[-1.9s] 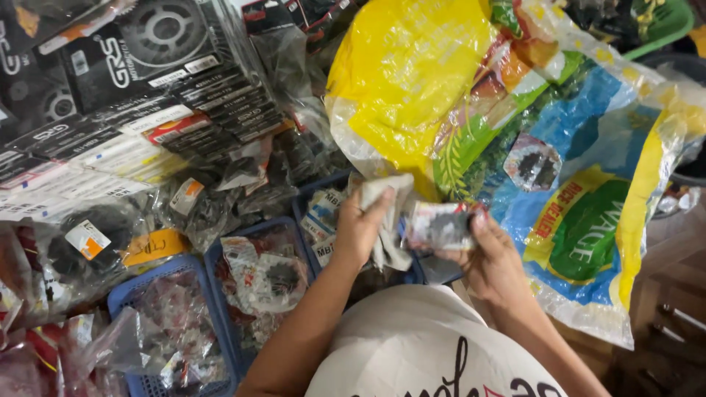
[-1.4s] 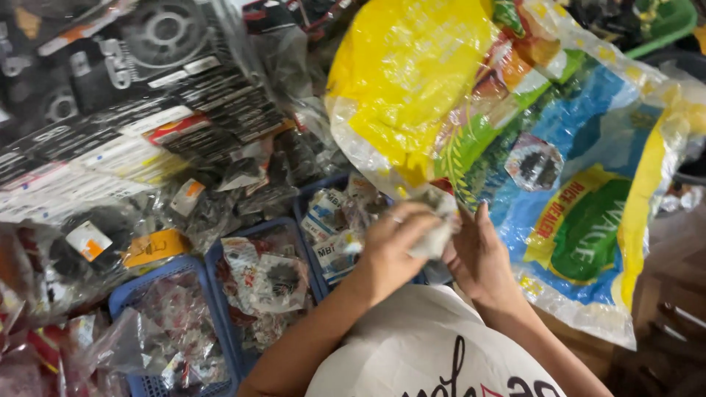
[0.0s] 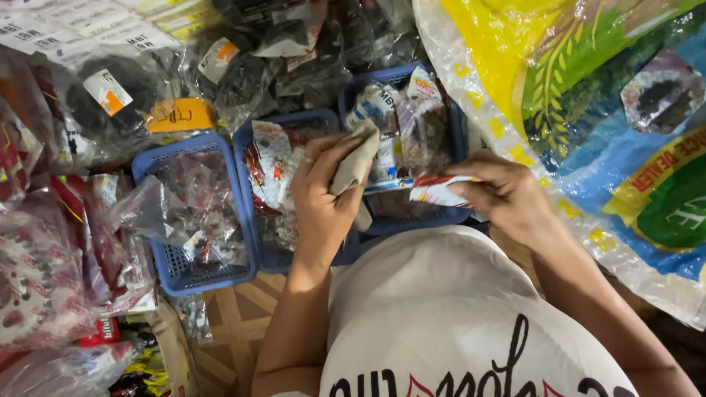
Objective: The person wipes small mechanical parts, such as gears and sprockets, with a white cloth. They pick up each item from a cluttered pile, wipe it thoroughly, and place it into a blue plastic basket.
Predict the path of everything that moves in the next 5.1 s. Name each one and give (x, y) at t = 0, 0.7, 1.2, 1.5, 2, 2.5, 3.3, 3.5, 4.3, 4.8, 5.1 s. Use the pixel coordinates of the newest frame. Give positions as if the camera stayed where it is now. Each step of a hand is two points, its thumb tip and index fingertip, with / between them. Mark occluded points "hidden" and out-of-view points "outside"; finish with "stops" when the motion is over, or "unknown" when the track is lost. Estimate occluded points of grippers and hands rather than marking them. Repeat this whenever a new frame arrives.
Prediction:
white wiping cloth: (355, 163) (425, 195) (443, 205) (436, 202) (574, 179) (498, 132) (570, 155) (568, 136) (351, 172) (394, 161) (404, 159)
red and white sprocket packet: (662, 94) (646, 77) (613, 149) (602, 155) (564, 122) (585, 158) (616, 152) (613, 173) (468, 117) (369, 117) (388, 109)
left hand: (370, 155)/(364, 137) (429, 193)/(431, 197) (428, 208)/(444, 192) (422, 213)/(436, 197) (557, 194)/(606, 183) (524, 112)/(528, 86) (571, 160)/(623, 153) (556, 138)/(603, 115) (370, 162)/(367, 134) (403, 173)/(396, 143) (409, 173)/(405, 140)
right hand: (453, 190)/(447, 174) (579, 103)/(636, 79) (623, 169)/(634, 166) (654, 168)/(654, 159) (620, 148)/(600, 144) (633, 142)/(610, 134) (608, 173)/(556, 168) (587, 168)/(578, 155) (493, 115)/(482, 98) (401, 158)/(390, 125) (410, 158)/(403, 121)

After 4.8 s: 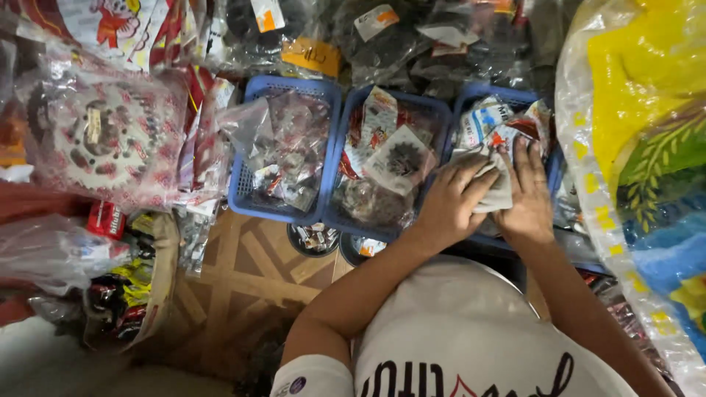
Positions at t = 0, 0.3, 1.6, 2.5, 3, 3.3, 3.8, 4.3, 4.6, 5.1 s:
white wiping cloth: (492, 185) (502, 187) (494, 156) (478, 188) (493, 226) (471, 288) (457, 280) (455, 284) (533, 308) (682, 330)
red and white sprocket packet: (513, 135) (542, 133) (583, 144) stops
blue plastic basket: (386, 160) (386, 160) (386, 160) (386, 160) (386, 160) (442, 179) (447, 176) (454, 179) (516, 196) outside
left hand: (494, 200)/(503, 170) (500, 203)/(513, 170) (457, 198)/(464, 172) (442, 219)/(446, 194) (424, 241)/(424, 228) (449, 132)/(459, 122) (461, 110)/(461, 104) (480, 109)/(467, 100) (512, 105)/(491, 94) (691, 71)/(687, 56)
right hand: (492, 185)/(498, 150) (499, 189)/(512, 151) (497, 175)/(514, 151) (470, 191)/(499, 187) (485, 201)/(503, 197) (460, 255)/(474, 260) (462, 241)/(460, 244) (462, 257)/(461, 259) (569, 267)/(564, 265) outside

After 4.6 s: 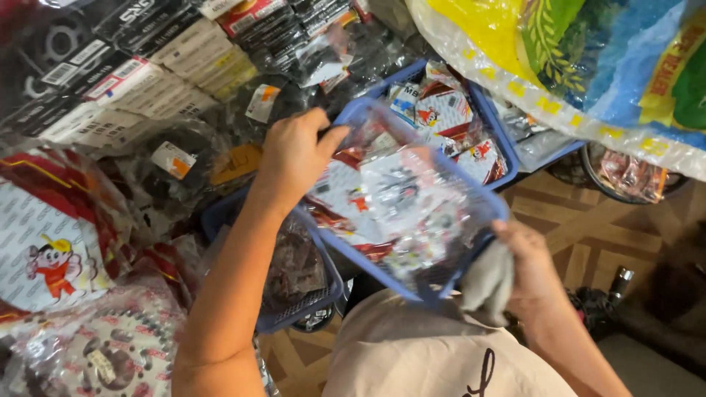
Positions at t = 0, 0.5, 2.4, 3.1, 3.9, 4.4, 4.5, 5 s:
white wiping cloth: (488, 281) (605, 216) hidden (648, 205) (556, 213) (449, 240) (417, 247) (362, 259)
blue plastic basket: (399, 204) (551, 86) hidden outside (529, 4) (235, 204) (238, 219) (230, 215)
left hand: (345, 135)/(326, 135) (443, 33)/(434, 23) (409, 200)/(418, 161) (458, 171)/(475, 153) (476, 130)/(450, 91) (248, 271)/(244, 263) (250, 274)/(244, 272) (274, 246)/(255, 229)
right hand: (487, 226)/(484, 227) (617, 167)/(629, 135) unknown

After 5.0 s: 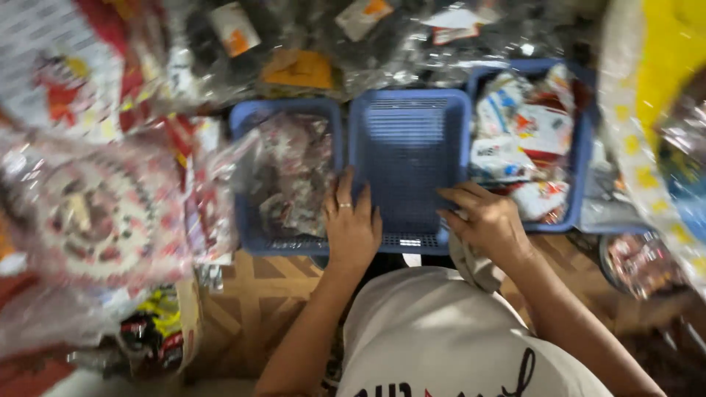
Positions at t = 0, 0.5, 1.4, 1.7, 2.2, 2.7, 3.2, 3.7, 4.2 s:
white wiping cloth: (472, 260) (593, 355) (603, 333) (604, 345) (613, 262) (501, 219) (431, 216) (360, 261) (425, 227)
blue plastic basket: (408, 171) (429, 168) stops
yellow and blue rice sack: (660, 132) (660, 132) (658, 144) (653, 151) (600, 114) stops
small brassy steel sprocket: outside outside outside outside outside outside (650, 198) (493, 218) (440, 210)
left hand: (379, 205)/(371, 180) (567, 128)/(541, 116) (556, 35)/(531, 46) (622, 94)/(629, 63) (579, 264)/(592, 224) (493, 230)/(501, 203) (424, 229)/(423, 209) (372, 258)/(346, 247) (428, 232)/(419, 219)
right hand: (447, 217)/(444, 198) (647, 316)/(637, 302) (620, 271)/(605, 287) (595, 300)/(575, 281) outside/(663, 228) (670, 221)/outside (665, 216)/(694, 180) (514, 236)/(496, 191) (447, 204)/(434, 190)

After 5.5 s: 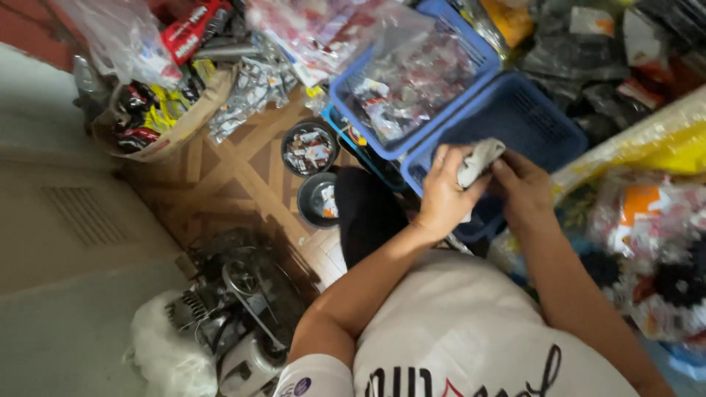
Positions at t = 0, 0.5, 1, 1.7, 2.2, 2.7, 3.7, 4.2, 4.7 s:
white wiping cloth: (479, 163) (454, 157) (393, 185) (385, 172) (430, 150) (509, 180) (424, 181) (419, 164) (369, 156)
small brassy steel sprocket: (496, 163) (471, 155) (447, 120) (492, 91) stops
black sprocket: (689, 211) (689, 211) (689, 211) (664, 190) outside (617, 175) (458, 171) (441, 166) (485, 117)
left hand: (491, 175)/(475, 149) (456, 164)/(455, 144) (399, 182)/(394, 164) (375, 160)/(369, 142) (427, 151)/(436, 118) (510, 189)/(517, 174) (435, 184)/(425, 164) (434, 156)/(424, 145) (369, 143)/(351, 130)
right hand: (495, 161)/(498, 150) (466, 160)/(471, 134) (422, 135)/(453, 101) (658, 201)/outside outside (550, 144)/(494, 160) (463, 180)/(483, 144) (438, 184)/(462, 137) (510, 152)/(544, 117)

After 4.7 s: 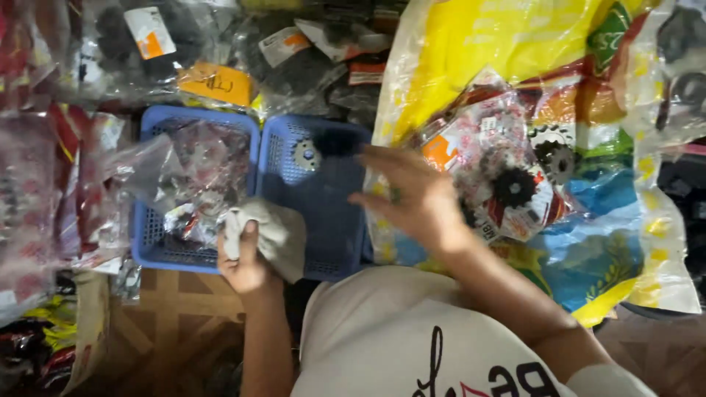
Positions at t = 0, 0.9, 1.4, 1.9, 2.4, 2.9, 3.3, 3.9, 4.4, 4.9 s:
white wiping cloth: (267, 234) (336, 178) (380, 215) (335, 234) (332, 235) (286, 243) (303, 233) (411, 204) (469, 186) (442, 191)
black sprocket: (514, 187) (469, 167) (393, 174) (365, 208) (366, 222) (330, 178) stops
clear sprocket packet with orange label: (469, 143) (469, 143) (469, 143) (469, 143) (469, 143) (469, 143) (469, 143) (466, 144) (486, 143) (482, 152)
left hand: (259, 224)/(238, 221) (335, 195)/(329, 174) (394, 226)/(388, 206) (353, 229)/(332, 213) (340, 222)/(332, 217) (279, 223)/(268, 222) (297, 221)/(289, 210) (423, 219)/(417, 196) (480, 213)/(499, 187) (449, 211)/(458, 194)
right hand: (356, 196)/(361, 158) (471, 188)/(473, 151) (416, 183)/(390, 186) (387, 205)/(380, 194) (349, 254)/(346, 196) (339, 226)/(348, 181) (448, 182)/(486, 129) (476, 192)/(510, 141) (482, 188)/(474, 186) (479, 188)/(460, 194)

